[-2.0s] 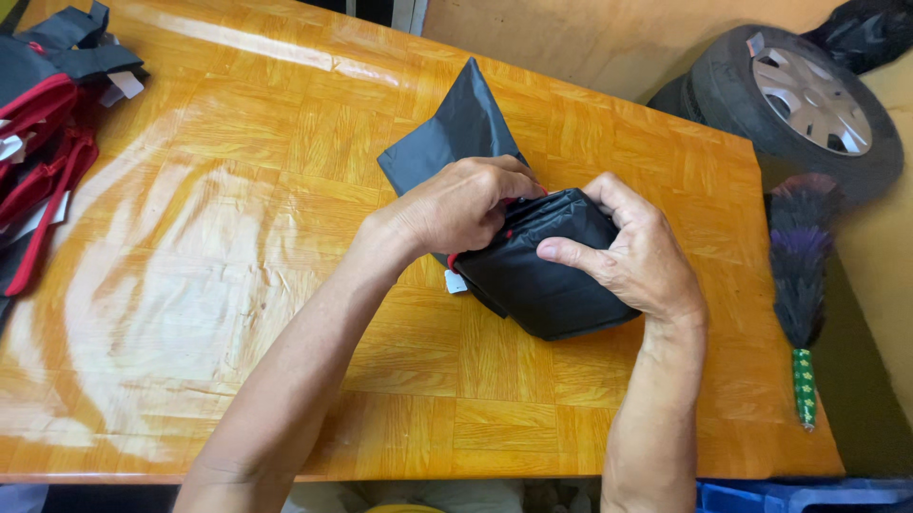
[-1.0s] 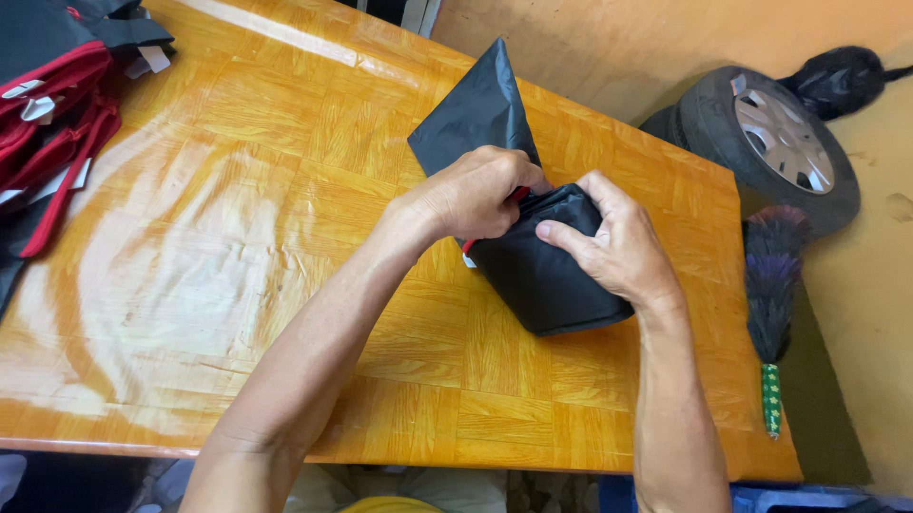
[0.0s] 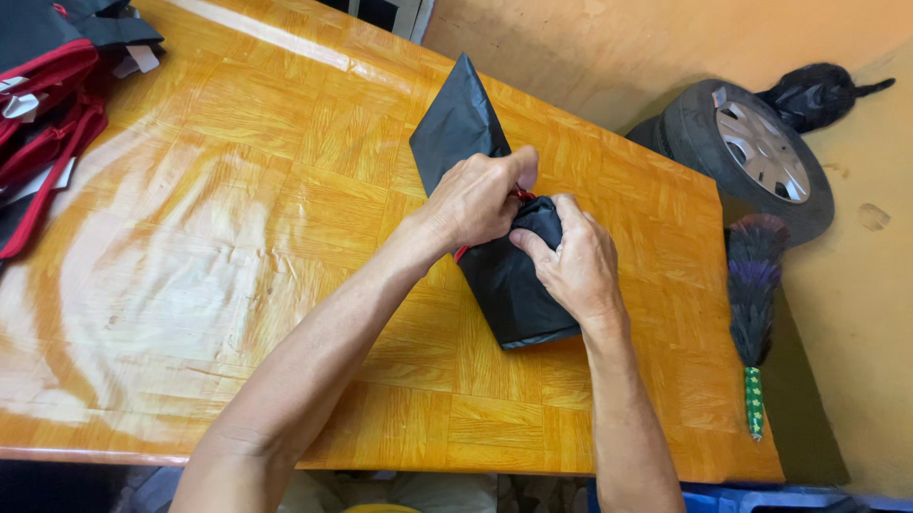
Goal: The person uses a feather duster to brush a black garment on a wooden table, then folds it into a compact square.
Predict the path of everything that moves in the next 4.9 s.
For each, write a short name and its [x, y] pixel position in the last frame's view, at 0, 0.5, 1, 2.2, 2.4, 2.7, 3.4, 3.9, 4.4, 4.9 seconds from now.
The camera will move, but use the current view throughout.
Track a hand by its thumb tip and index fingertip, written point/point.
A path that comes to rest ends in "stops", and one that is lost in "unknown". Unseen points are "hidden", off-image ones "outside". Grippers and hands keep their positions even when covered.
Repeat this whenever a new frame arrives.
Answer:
black pouch with red zipper: [459, 131] [475, 129] [494, 134] [492, 140] [489, 140] [485, 112] [446, 185] [444, 183] [443, 184] [412, 176]
black garment with red stripe: [521, 282] [510, 293] [506, 298] [502, 303] [509, 300] [540, 309] [473, 304] [465, 311] [469, 309] [480, 301]
left hand: [517, 199]/[523, 185] [521, 205]/[530, 182] [529, 219]/[546, 187] [521, 236]/[549, 201] [526, 226]/[539, 201] [510, 167]/[533, 162] [408, 236]/[396, 220] [429, 255]/[405, 218] [423, 255]/[399, 212] [389, 227]/[381, 209]
right hand: [517, 233]/[541, 214] [506, 253]/[542, 226] [519, 257]/[567, 192] [514, 261]/[521, 245] [506, 266]/[530, 240] [560, 275]/[586, 245] [494, 264]/[490, 256] [487, 270]/[489, 260] [486, 276]/[494, 251] [500, 275]/[507, 255]

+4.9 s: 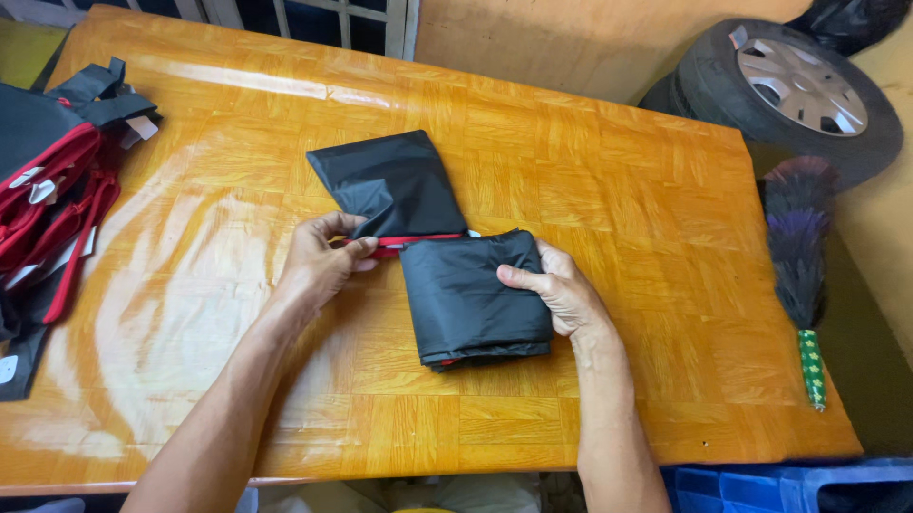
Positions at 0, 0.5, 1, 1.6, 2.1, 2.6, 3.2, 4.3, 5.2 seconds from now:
black pouch with red zipper: [391, 187] [382, 177] [413, 165] stops
black garment with red stripe: [476, 299] [516, 293] [531, 296] [472, 322] [470, 372] [459, 351] [469, 335] stops
left hand: [379, 240]/[371, 224] [430, 257]/[439, 212] [477, 221]/[461, 200] [473, 258]/[452, 241] [444, 383]/[423, 310] [437, 334]/[450, 292] [395, 317]/[423, 295] [534, 359]/[543, 329] [526, 361]/[546, 326]
right hand: [490, 271]/[499, 248] [520, 268]/[538, 256] [531, 269]/[563, 254] [467, 249]/[472, 215] [483, 315]/[459, 277] [486, 343]/[471, 247] [568, 307]/[572, 261] [551, 349]/[583, 292] [610, 331]/[590, 295]

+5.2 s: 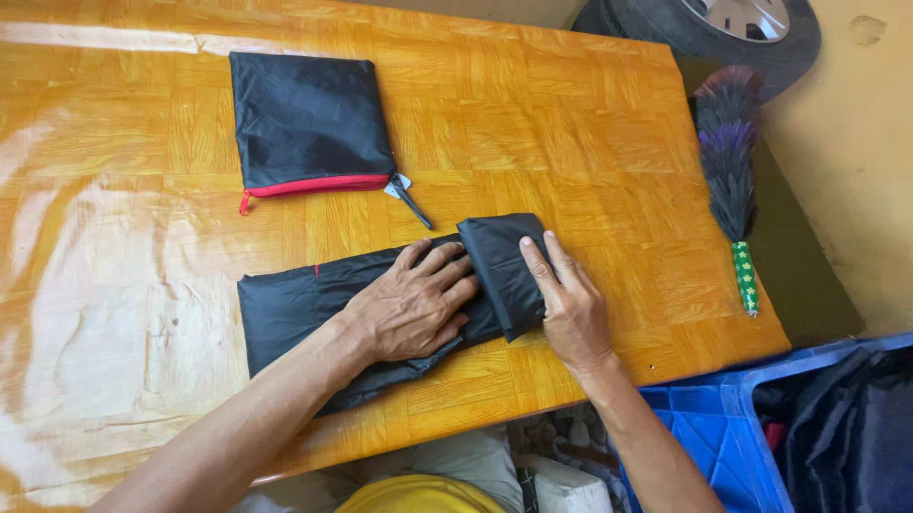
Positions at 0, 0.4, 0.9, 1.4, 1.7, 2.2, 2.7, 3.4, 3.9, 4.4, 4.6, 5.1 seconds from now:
black garment with red stripe: [399, 302] [401, 305] [398, 308] [403, 311] [403, 306] [383, 295] [361, 287] [389, 299] [208, 296] [241, 319] [248, 321] [290, 312]
left hand: [465, 321]/[482, 281] [472, 315]/[483, 270] [474, 315]/[485, 259] [398, 253]/[379, 219] [373, 273]/[340, 267] [318, 238]/[309, 243] [230, 212]/[245, 254] [288, 220]/[313, 262] [163, 232]/[206, 205] outside [445, 297]/[454, 248] [482, 288]/[488, 252]
right hand: [548, 276]/[523, 243] [543, 335]/[514, 251] [481, 277]/[507, 217] [475, 281]/[501, 215] [466, 287]/[480, 220] [465, 287]/[482, 218] [465, 283]/[479, 212] [466, 284]/[478, 215] [453, 283]/[474, 204] [452, 285]/[465, 208] [467, 289]/[477, 202] [473, 293]/[529, 208]

